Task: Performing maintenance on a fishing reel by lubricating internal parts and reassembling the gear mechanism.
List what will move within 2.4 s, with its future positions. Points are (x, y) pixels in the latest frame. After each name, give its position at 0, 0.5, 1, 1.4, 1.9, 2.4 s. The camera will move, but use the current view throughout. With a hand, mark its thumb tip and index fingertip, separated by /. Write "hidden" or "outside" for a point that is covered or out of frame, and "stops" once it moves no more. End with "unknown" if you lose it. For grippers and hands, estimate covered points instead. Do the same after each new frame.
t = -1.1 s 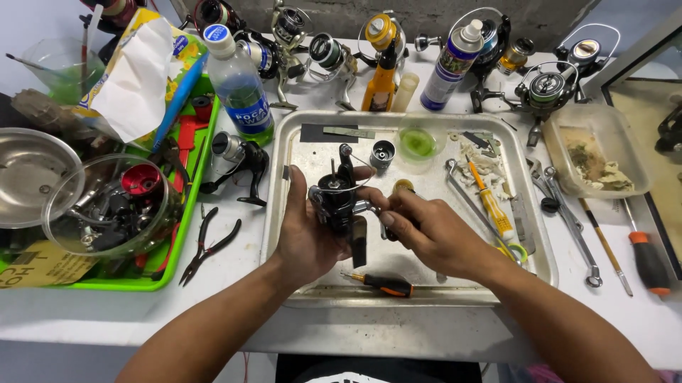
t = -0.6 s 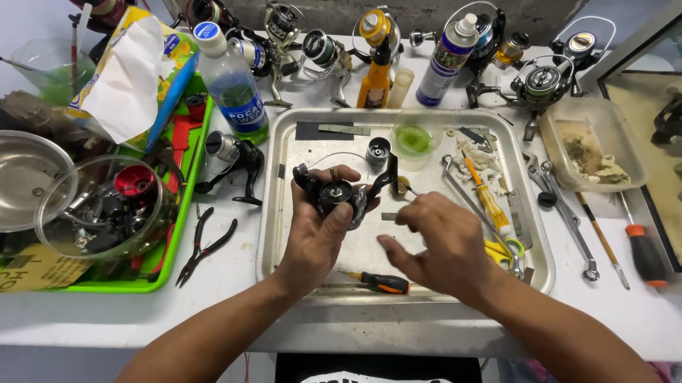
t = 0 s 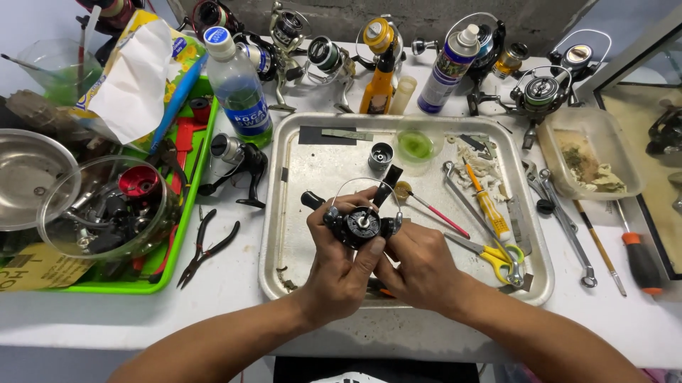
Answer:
black spinning fishing reel: (360, 226) (333, 201) (342, 221) (398, 191) (386, 181) (361, 165)
left hand: (376, 241)/(352, 208) (334, 210)/(332, 177) (317, 177)/(356, 177) (374, 233)/(384, 184) (391, 248)/(363, 169) (365, 226)/(328, 149)
right hand: (378, 245)/(392, 258) (418, 203)/(432, 192) (368, 277)/(348, 266) (388, 251)/(376, 241) (412, 238)/(391, 200) (406, 242)/(419, 238)

